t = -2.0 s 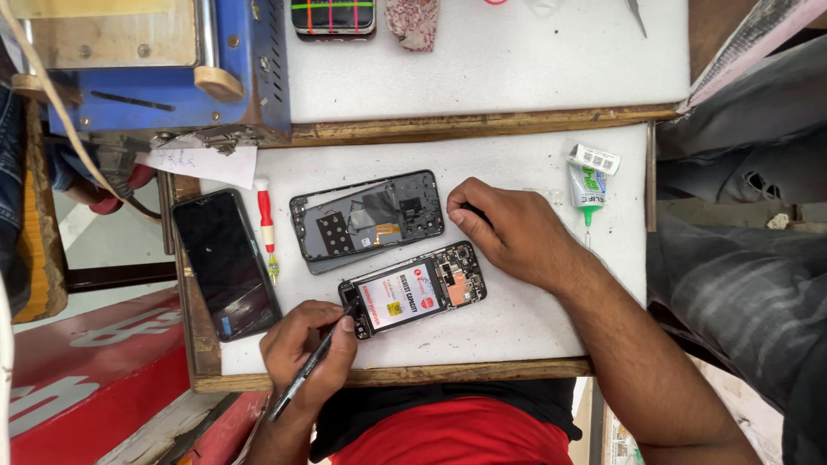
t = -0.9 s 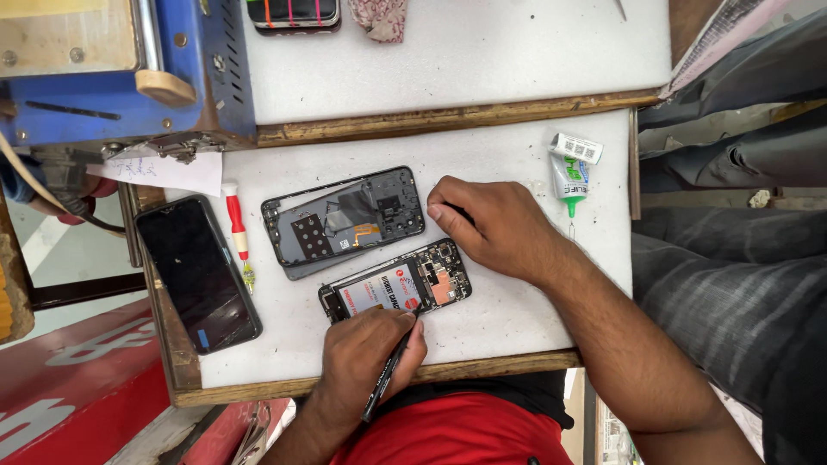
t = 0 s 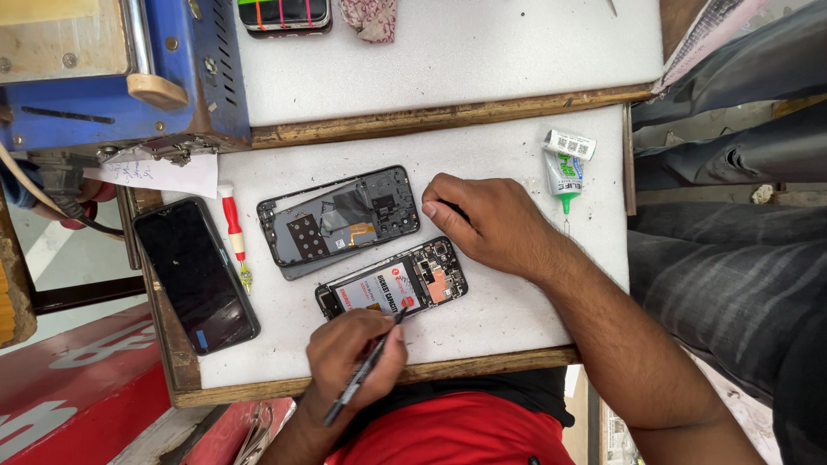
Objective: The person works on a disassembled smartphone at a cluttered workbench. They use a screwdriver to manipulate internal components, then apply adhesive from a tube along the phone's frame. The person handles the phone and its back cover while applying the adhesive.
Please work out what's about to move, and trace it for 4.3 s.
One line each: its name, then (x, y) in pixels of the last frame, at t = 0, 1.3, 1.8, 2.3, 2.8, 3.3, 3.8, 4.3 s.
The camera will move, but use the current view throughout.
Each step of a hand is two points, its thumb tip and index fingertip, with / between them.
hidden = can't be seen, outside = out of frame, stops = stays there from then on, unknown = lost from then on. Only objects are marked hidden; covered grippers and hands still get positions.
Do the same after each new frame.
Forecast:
black marker pen: (362, 371) (329, 347) (358, 327) (373, 299) (381, 259) (337, 226) (214, 133) outside
black pen cap: (454, 208) (432, 237) (417, 269) (428, 263) (431, 236) (392, 206) (258, 77) outside
left hand: (402, 326)/(392, 323) (367, 324)/(361, 297) (397, 300)/(388, 288) (370, 273)/(374, 299) (406, 251)/(372, 261) (320, 250)/(309, 230) (180, 188)/(155, 164) outside
right hand: (429, 208)/(432, 211) (429, 248)/(417, 222) (422, 274)/(407, 251) (417, 284)/(426, 248) (426, 247)/(431, 219) (418, 213)/(418, 187) (445, 170)/(445, 175) (448, 161)/(454, 178)

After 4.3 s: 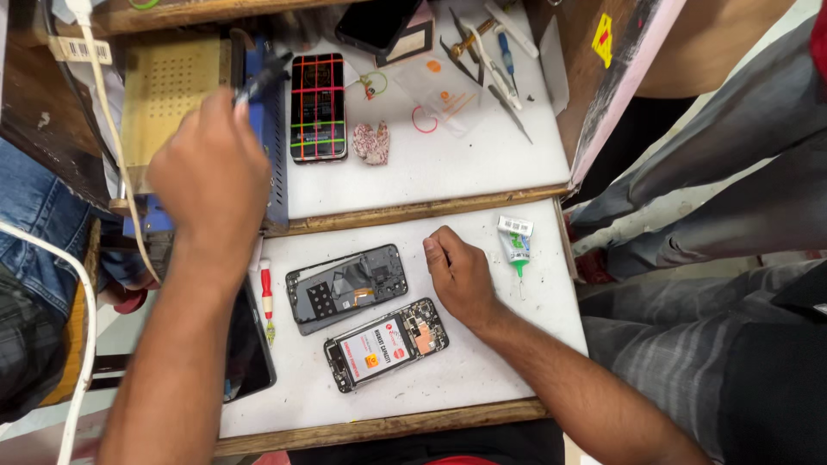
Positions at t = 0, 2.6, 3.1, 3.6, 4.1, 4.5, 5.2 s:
dark phone midframe: (346, 284) (346, 284) (348, 283) (348, 286) (350, 281) (352, 296) (358, 303)
right hand: (426, 240)/(433, 254) (419, 245)/(424, 247) (408, 270)/(406, 238) (409, 270)/(407, 231) (416, 260)/(413, 243) (412, 276)/(406, 253) (413, 282)/(408, 263)

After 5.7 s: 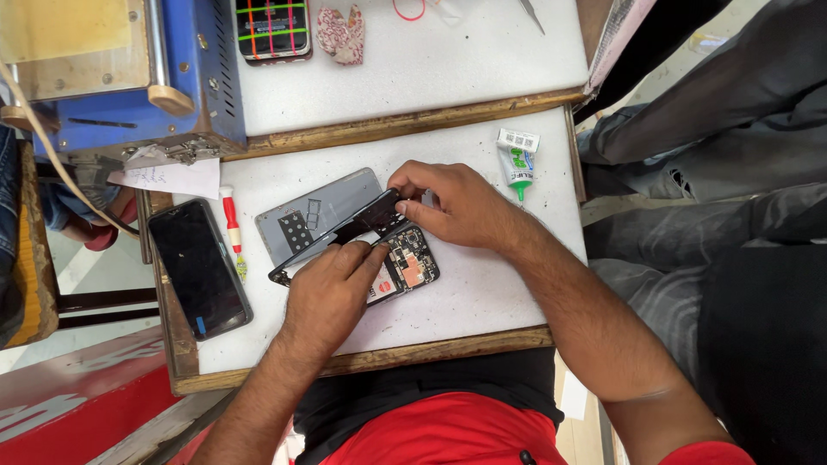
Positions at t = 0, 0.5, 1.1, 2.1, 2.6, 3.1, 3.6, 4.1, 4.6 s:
dark phone midframe: (339, 236) (338, 241) (337, 245) (337, 249) (338, 247) (340, 246) (360, 257) (373, 271) (376, 274)
left hand: (366, 271)/(382, 247) (370, 278)/(381, 250) (374, 289)/(380, 249) (370, 295)/(379, 253) (376, 289)/(380, 249) (358, 294)/(368, 254) (302, 302)/(297, 274) (322, 327)/(317, 293) (340, 331)/(315, 290)
right hand: (400, 211)/(394, 192) (397, 214)/(391, 197) (394, 217)/(389, 201) (393, 221)/(388, 204) (393, 220)/(388, 206) (403, 218)/(396, 202) (420, 230)/(408, 213) (443, 291)/(410, 254) (436, 291)/(393, 249)

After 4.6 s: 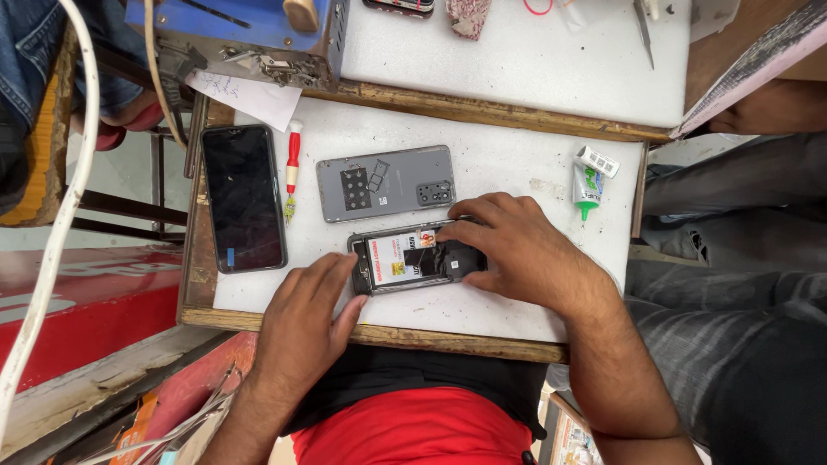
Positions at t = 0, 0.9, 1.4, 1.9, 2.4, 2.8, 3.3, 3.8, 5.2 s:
opened phone with exposed battery: (416, 258) (430, 254) (427, 246) (450, 210) (469, 197) (473, 211) (474, 212) (473, 214) (502, 235)
dark phone midframe: (416, 256) (439, 251) (438, 244) (462, 212) (473, 201) (474, 210) (478, 209) (476, 212) (504, 238)
left hand: (363, 302)/(352, 255) (432, 239)/(417, 243) (415, 212)/(418, 222) (446, 239)/(439, 202) (438, 238)/(431, 209) (442, 235)/(437, 198) (435, 218)/(434, 187) (437, 212)/(441, 186) (490, 257)/(485, 230)
right hand: (471, 288)/(441, 236) (459, 269)/(450, 197) (471, 200)/(448, 201) (494, 191)/(480, 187) (512, 179)/(500, 173) (499, 162)/(482, 151) (544, 142)/(497, 123) (541, 146)/(505, 131) (542, 178)/(518, 178)

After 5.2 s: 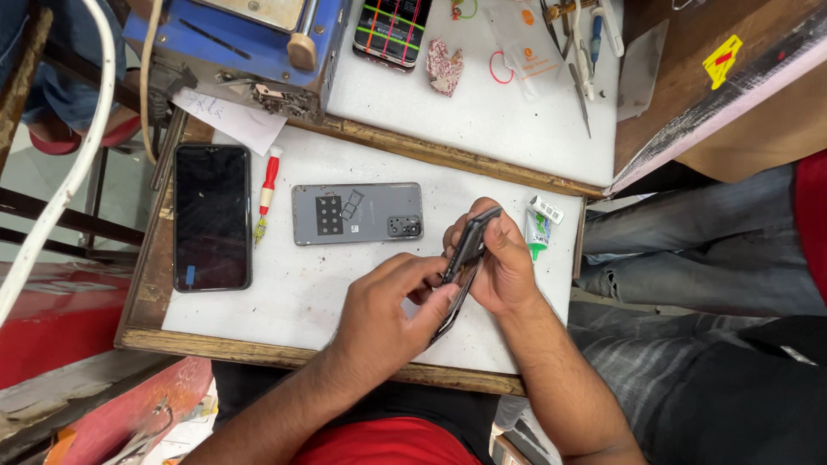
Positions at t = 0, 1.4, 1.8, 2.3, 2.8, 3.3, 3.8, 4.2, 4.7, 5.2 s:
opened phone with exposed battery: (459, 273) (465, 275) (427, 237) (419, 230) (434, 272) (441, 273) (446, 285) (426, 267) (405, 263) (385, 276)
dark phone midframe: (463, 274) (468, 275) (427, 234) (420, 228) (434, 273) (441, 275) (446, 285) (426, 268) (405, 265) (384, 279)
left hand: (450, 290)/(447, 265) (455, 303)/(446, 288) (398, 254)/(404, 242) (380, 256)/(394, 272) (407, 295)/(402, 252) (417, 282)/(425, 253) (433, 289)/(438, 265) (403, 282)/(408, 255) (382, 262)/(387, 239) (358, 283)/(351, 266)
right hand: (497, 222)/(477, 221) (517, 224)/(491, 231) (457, 250)/(427, 257) (469, 233)/(498, 178) (439, 284)/(432, 259) (445, 282)/(439, 260) (452, 292)/(448, 274) (430, 276)/(438, 244) (407, 274)/(415, 252) (409, 286)/(416, 255)

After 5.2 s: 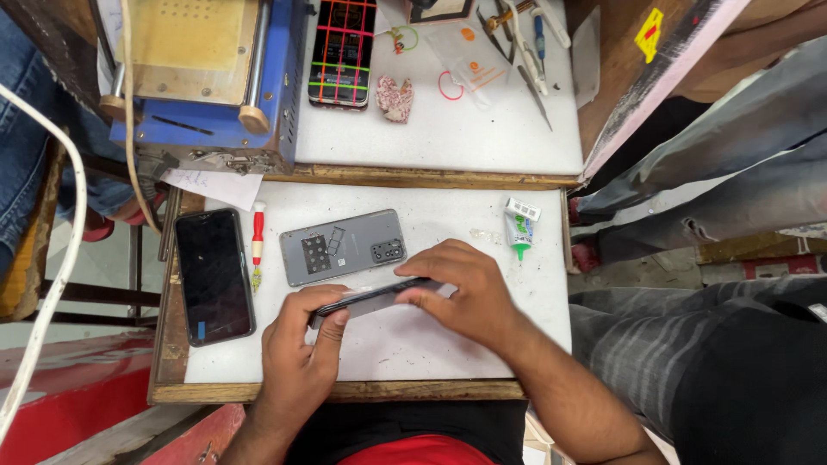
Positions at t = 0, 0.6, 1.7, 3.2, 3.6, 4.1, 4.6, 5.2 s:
opened phone with exposed battery: (372, 298) (383, 305) (412, 282) (360, 308) (382, 305) (436, 283) (475, 247) (466, 242)
dark phone midframe: (372, 301) (383, 307) (412, 283) (360, 309) (382, 305) (436, 283) (475, 249) (466, 243)
left hand: (348, 310)/(339, 294) (373, 321)/(367, 303) (375, 305)/(376, 294) (336, 313)/(336, 297) (369, 318)/(366, 294) (424, 293)/(418, 272) (458, 272)/(445, 239) (457, 265)/(446, 231)
right hand: (397, 304)/(398, 273) (404, 315)/(400, 288) (404, 297)/(402, 268) (384, 301)/(372, 288) (387, 309)/(383, 287) (444, 286)/(445, 258) (514, 229)/(502, 213) (490, 233)/(476, 229)

